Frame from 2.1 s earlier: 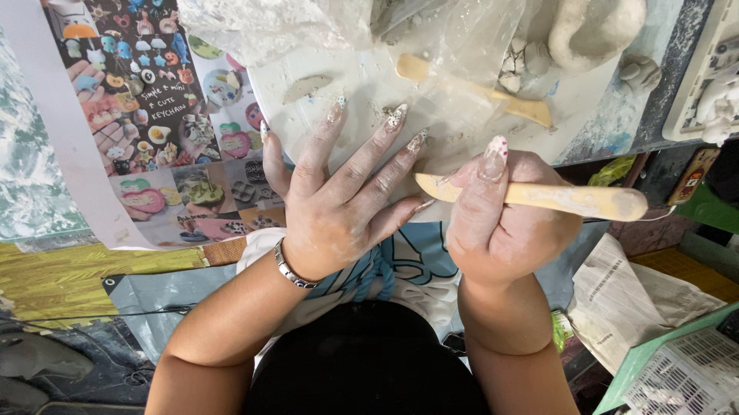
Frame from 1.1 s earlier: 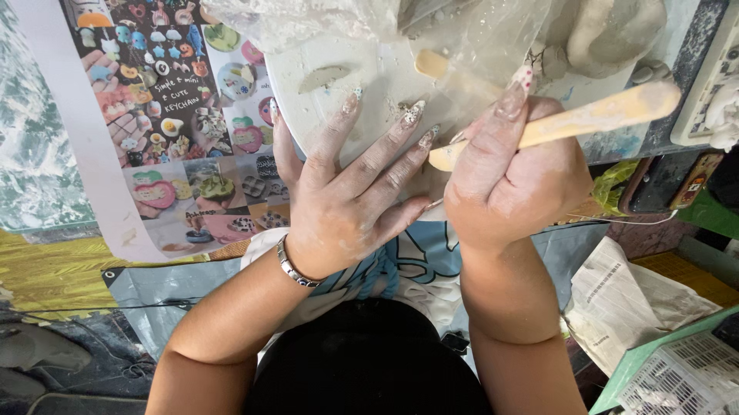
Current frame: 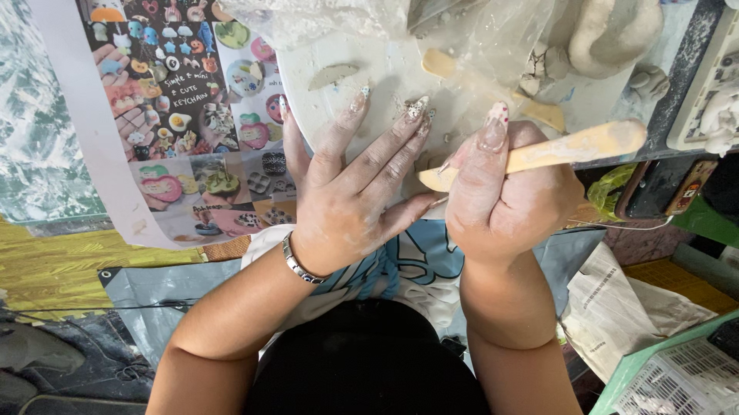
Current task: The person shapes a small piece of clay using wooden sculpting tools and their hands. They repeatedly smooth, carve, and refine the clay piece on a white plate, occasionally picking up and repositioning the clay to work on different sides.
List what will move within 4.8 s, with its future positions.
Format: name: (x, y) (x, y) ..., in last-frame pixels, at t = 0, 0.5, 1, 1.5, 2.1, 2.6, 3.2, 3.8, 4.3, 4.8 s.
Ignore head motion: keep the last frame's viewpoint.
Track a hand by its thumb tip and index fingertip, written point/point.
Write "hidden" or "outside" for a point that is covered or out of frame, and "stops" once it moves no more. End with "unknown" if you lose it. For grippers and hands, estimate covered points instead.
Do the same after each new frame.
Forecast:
wooden clay knife with pointed blade: (532, 157) (516, 156) (513, 130) (542, 75) (551, 180) (563, 218) (482, 212) (499, 207) (538, 240) (527, 229)
left hand: (433, 196)/(421, 130) (432, 194)/(419, 133) (429, 193)/(419, 132) (426, 192)/(418, 130) (430, 195)/(425, 146) (437, 188)/(425, 127) stops
right hand: (494, 120)/(467, 154) (479, 121)/(458, 150) (477, 103)/(455, 122) (506, 62)/(482, 75) (534, 189)/(526, 142) (535, 185)/(524, 184) (436, 227)/(462, 205) (466, 224)/(473, 192) (523, 195)/(483, 192) (509, 181)/(479, 183)

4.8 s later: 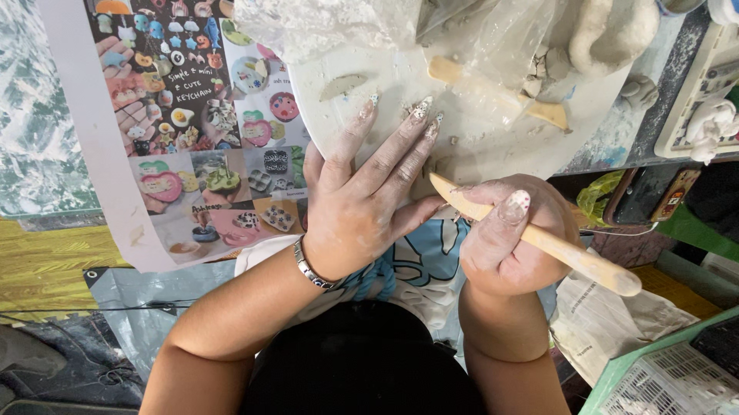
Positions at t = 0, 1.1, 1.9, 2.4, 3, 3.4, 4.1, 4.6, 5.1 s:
wooden clay knife with pointed blade: (533, 235) (544, 228) (561, 212) (594, 249) (581, 205) (541, 190) (523, 191) (523, 162) (519, 187)
left hand: (437, 198)/(429, 135) (436, 198)/(423, 134) (435, 200)/(431, 133) (420, 199)/(412, 188) (424, 211)/(433, 139) (430, 203)/(430, 146) (430, 203)/(430, 118) (424, 200)/(426, 98) (424, 203)/(426, 98)
right hand: (518, 190)/(486, 191) (530, 178)/(488, 186) (540, 174)/(509, 166) (622, 277)/(537, 220) (548, 156)/(514, 181) (498, 144)/(485, 168) (488, 140)/(473, 165) (490, 113)/(464, 139) (487, 137)/(466, 162)

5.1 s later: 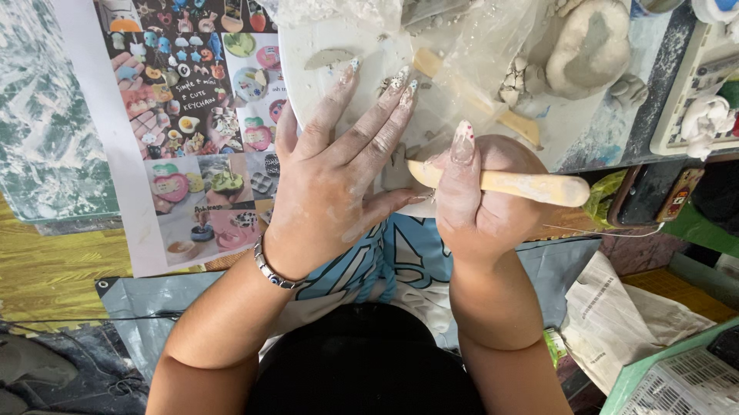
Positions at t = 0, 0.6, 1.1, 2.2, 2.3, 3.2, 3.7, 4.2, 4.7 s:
wooden clay knife with pointed blade: (499, 182) (518, 159) (582, 225) (491, 205) (486, 207) (538, 187) (572, 219) (538, 207) (486, 189)
left hand: (412, 202)/(409, 100) (410, 204)/(407, 101) (423, 190)/(415, 162) (413, 204)/(416, 139) (412, 203)/(414, 141) (416, 201)/(404, 119) (406, 184)/(402, 175) (415, 212)/(421, 131) (415, 204)/(421, 139)
right hand: (466, 135)/(449, 160) (495, 121)/(462, 130) (588, 234)/(525, 195) (455, 160)/(452, 171) (445, 163)/(444, 172) (523, 161)/(500, 144) (579, 228)/(507, 196) (515, 199)/(511, 186) (433, 157)/(446, 173)

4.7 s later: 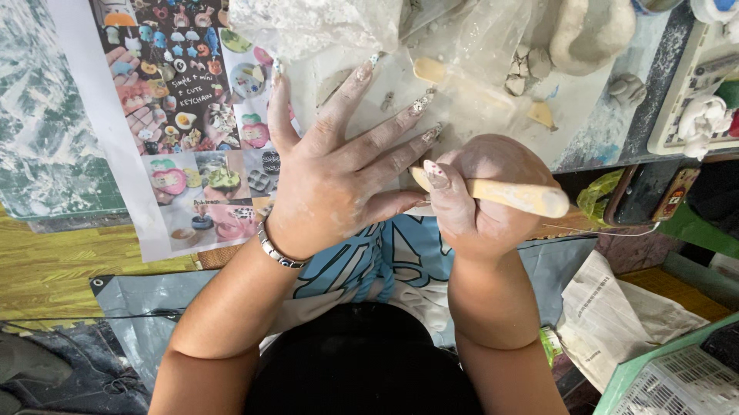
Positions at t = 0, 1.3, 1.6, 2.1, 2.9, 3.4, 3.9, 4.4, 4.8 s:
wooden clay knife with pointed blade: (490, 190) (511, 199) (499, 196) (539, 195) (507, 198) (523, 180) (532, 190) (507, 189) (516, 180)
left hand: (418, 205)/(424, 141) (412, 208)/(424, 143) (414, 209)/(427, 145) (418, 208)/(431, 117) (418, 207)/(427, 121) (416, 210)/(425, 130) stops
right hand: (437, 158)/(449, 174) (480, 164)/(471, 169) (464, 163)/(466, 167) (510, 167)/(484, 160) (473, 160)/(465, 169) (493, 155)/(487, 156) (504, 170)/(493, 170) (468, 156)/(465, 163) (485, 160)/(475, 150)

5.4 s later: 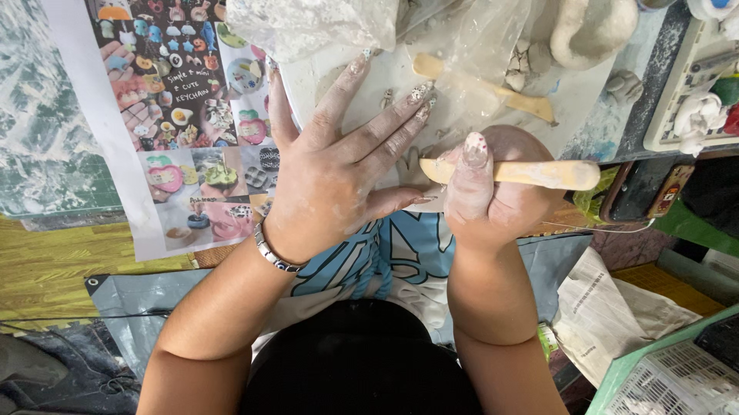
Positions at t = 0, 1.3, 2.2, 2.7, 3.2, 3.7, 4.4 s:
wooden clay knife with pointed blade: (509, 172) (529, 180) (544, 181) (538, 176) (526, 177) (553, 187) (543, 184)
right hand: (478, 140)/(466, 155) (500, 166)/(488, 170) (523, 154)/(504, 153) (512, 147)/(497, 149) (495, 151)/(486, 156) (554, 170)/(512, 165) (516, 166)/(500, 157)

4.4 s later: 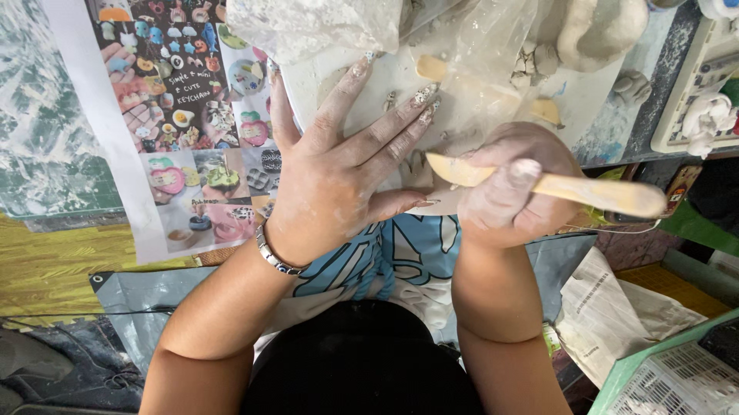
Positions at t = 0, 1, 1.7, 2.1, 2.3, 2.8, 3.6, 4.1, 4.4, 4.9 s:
wooden clay knife with pointed blade: (545, 184) (522, 165) (556, 196) (546, 177) (567, 177) (487, 181) (453, 206) (467, 202) (481, 196) (535, 226)
left hand: (416, 206)/(426, 118) (420, 206)/(426, 120) (416, 209)/(426, 119) (421, 205)/(428, 120) (420, 206)/(428, 117) (416, 206)/(421, 96) (420, 208)/(419, 96) (419, 208)/(422, 96) (421, 208)/(420, 96) (416, 207)/(440, 117)
right hand: (518, 166)/(502, 156) (488, 136)/(478, 151) (530, 175)/(548, 144) (554, 157)/(507, 161) (558, 172)/(518, 157) (426, 224)/(456, 194) (407, 239)/(438, 205) (427, 223)/(448, 205) (432, 217)/(458, 193) (535, 248)/(523, 227)

